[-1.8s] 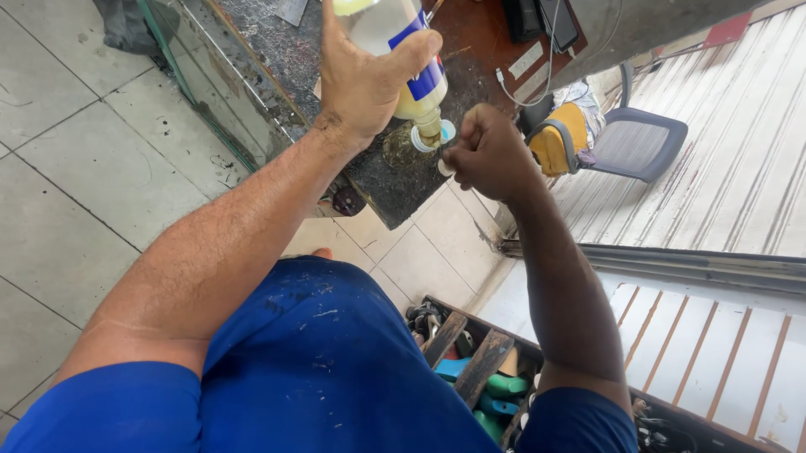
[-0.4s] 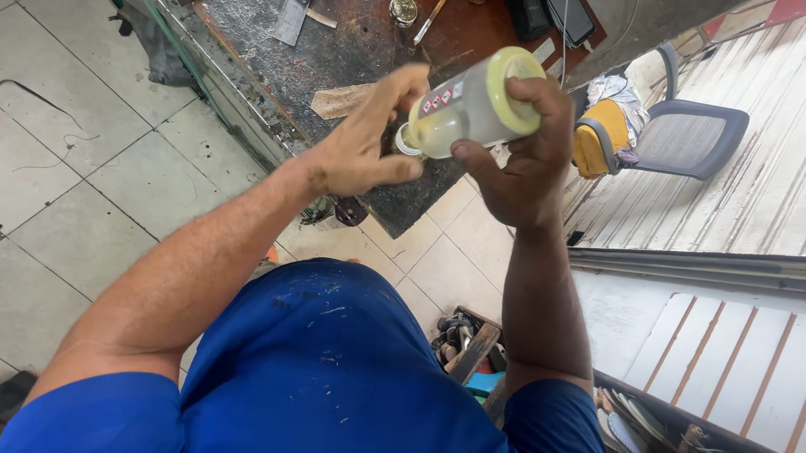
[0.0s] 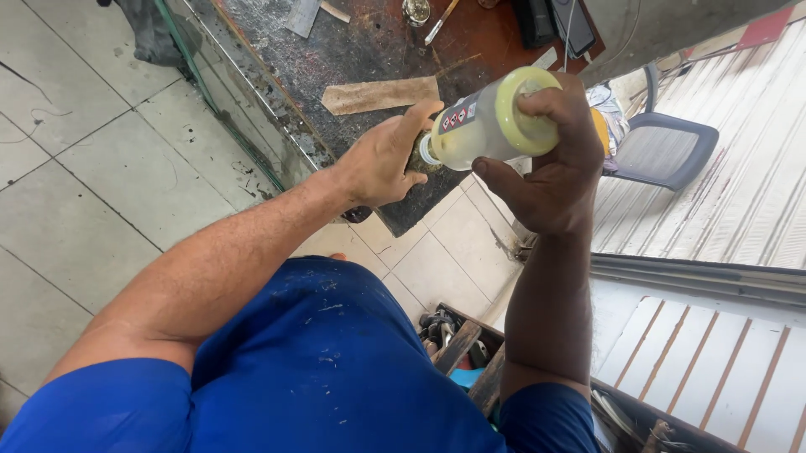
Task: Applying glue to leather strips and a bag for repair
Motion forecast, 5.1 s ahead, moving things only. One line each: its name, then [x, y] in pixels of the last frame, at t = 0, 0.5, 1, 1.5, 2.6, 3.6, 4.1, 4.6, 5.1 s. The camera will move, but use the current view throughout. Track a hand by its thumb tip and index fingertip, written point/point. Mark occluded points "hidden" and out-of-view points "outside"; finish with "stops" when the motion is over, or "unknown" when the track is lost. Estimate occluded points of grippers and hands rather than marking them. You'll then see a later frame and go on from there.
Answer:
translucent plastic glue bottle: [489, 121] [470, 120] [470, 106] [480, 101] [457, 128] stops
left hand: [422, 182]/[438, 107] [416, 179]/[433, 100] [415, 181]/[434, 105] [414, 180]/[430, 102] [279, 214]/[259, 107] [142, 321]/[138, 311] [101, 398]/[80, 394] [38, 202]/[29, 191] outside
right hand: [479, 159]/[524, 107] [454, 151]/[492, 100] [459, 140]/[492, 78] [444, 136]/[539, 57] [427, 259]/[481, 255] [321, 308]/[323, 307] [274, 304]/[277, 303] [120, 190]/[115, 180] outside

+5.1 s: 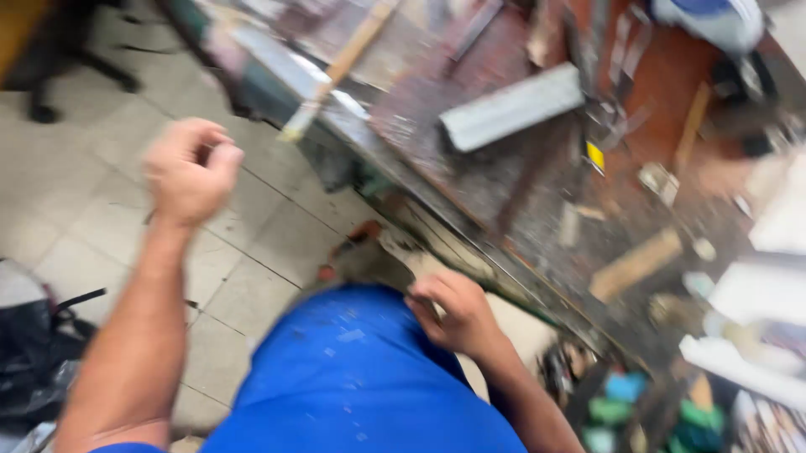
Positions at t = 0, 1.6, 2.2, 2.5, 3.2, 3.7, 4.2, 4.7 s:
pointed brown leather strip with tan underside: [636, 264] [636, 277] [217, 26] outside outside outside outside outside
long light wooden brush: [343, 65] [343, 65] [343, 65] [360, 31] [369, 154] stops
left hand: [229, 150]/[225, 140] [119, 45]/[101, 3] [248, 19]/outside outside outside outside outside outside
right hand: [410, 299]/[413, 297] [685, 256]/[696, 264] [248, 76]/[233, 65] [311, 10]/outside outside outside stops

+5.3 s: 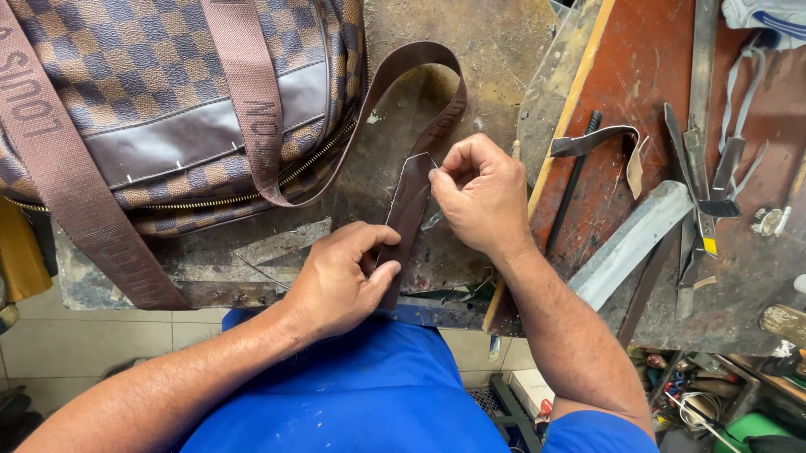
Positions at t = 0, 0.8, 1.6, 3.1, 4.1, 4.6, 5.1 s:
left hand: [396, 264]/[397, 239] [396, 262]/[398, 238] [384, 264]/[391, 239] [372, 259]/[376, 240] [363, 270]/[365, 255] [365, 270]/[356, 258] [365, 272]/[349, 253]
right hand: [439, 174]/[450, 174] [435, 170]/[430, 165] [431, 172]/[428, 160] [407, 187]/[432, 162] [395, 210]/[433, 162] stops

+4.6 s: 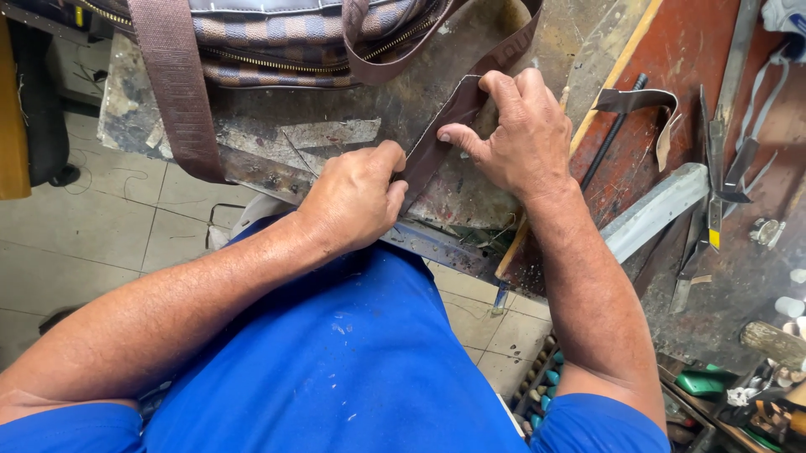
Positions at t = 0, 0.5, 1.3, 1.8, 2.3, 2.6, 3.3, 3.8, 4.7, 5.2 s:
left hand: [399, 186]/[393, 171] [398, 188]/[388, 165] [403, 183]/[389, 173] [404, 183]/[397, 164] [376, 190]/[411, 125] [394, 189]/[467, 107] [381, 186]/[461, 112] [373, 204]/[460, 117] [380, 164]/[454, 118] [413, 178]/[456, 117]
right hand: [438, 132]/[488, 89] [439, 132]/[486, 85] [439, 128]/[484, 82] [424, 192]/[439, 154] [410, 199]/[413, 198] [429, 194]/[432, 193] [409, 200]/[408, 201] [411, 203]/[413, 204] [411, 206]/[406, 202] [408, 208]/[405, 204]

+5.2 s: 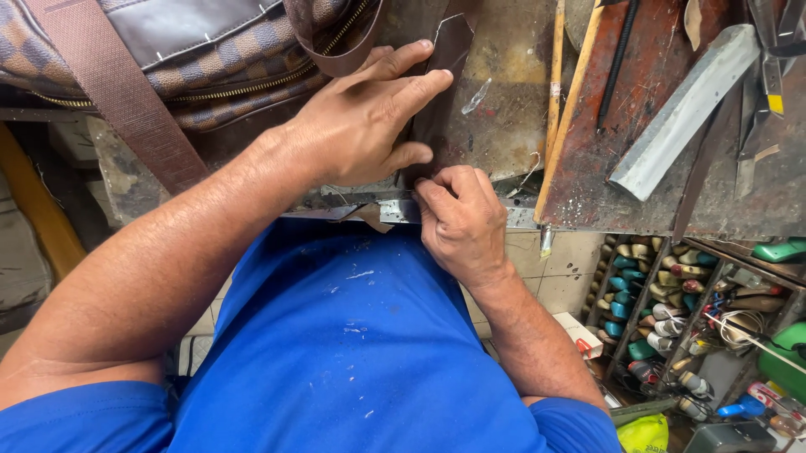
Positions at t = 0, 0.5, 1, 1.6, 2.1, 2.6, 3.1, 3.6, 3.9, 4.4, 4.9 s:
pointed brown leather strip with tan underside: [435, 111] [436, 105] [428, 87] [428, 100] [432, 101] [474, 130] [467, 136] [461, 152] [463, 149] [419, 142] [426, 143]
brown webbing bag strap with lettering: [463, 6] [463, 6] [463, 6] [463, 6] [463, 6] outside [500, 11] [498, 25] [500, 21] [493, 35] [496, 41]
left hand: [420, 154]/[444, 75] [408, 165]/[446, 58] [417, 162]/[413, 98] [412, 160]/[418, 83] [399, 127]/[398, 69] [454, 140]/[433, 82] [448, 153]/[455, 112] [448, 164]/[465, 132] [449, 165]/[468, 131] [421, 147]/[447, 115] [420, 154]/[438, 114]
right hand: [424, 186]/[420, 184] [406, 201]/[424, 156] [412, 177]/[427, 149] [420, 178]/[438, 121] [397, 195]/[415, 149] [506, 186]/[528, 158] [491, 151]/[509, 117] [481, 161]/[485, 167] [484, 154]/[490, 154] [576, 208]/[586, 212] [733, 246]/[752, 246]

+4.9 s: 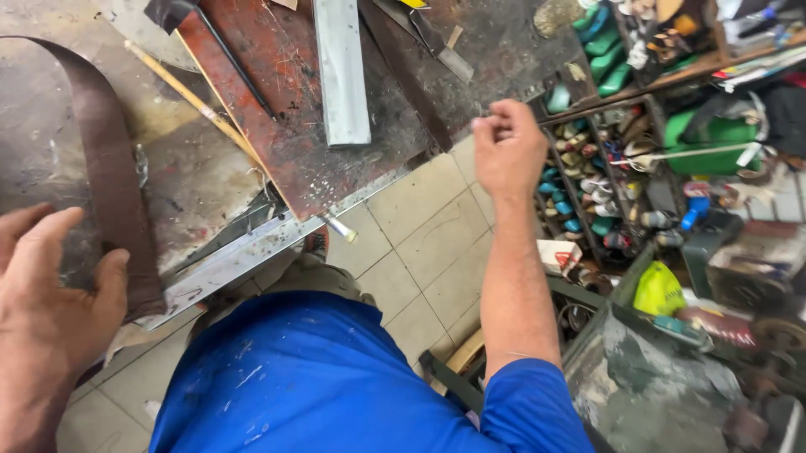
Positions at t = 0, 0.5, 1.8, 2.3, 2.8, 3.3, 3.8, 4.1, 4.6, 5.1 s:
thin wooden glue brush: outside outside outside hidden hidden hidden [670, 24] [649, 44] [637, 30] [624, 20]
left hand: [112, 252]/[80, 211] [327, 188]/[316, 162] [608, 38]/outside [580, 33]/outside [570, 45]/outside outside outside outside outside outside
right hand: [477, 122]/[486, 112] outside outside outside outside outside [688, 2]/[671, 14] [669, 18]/[674, 17] [657, 2]/[660, 6] outside

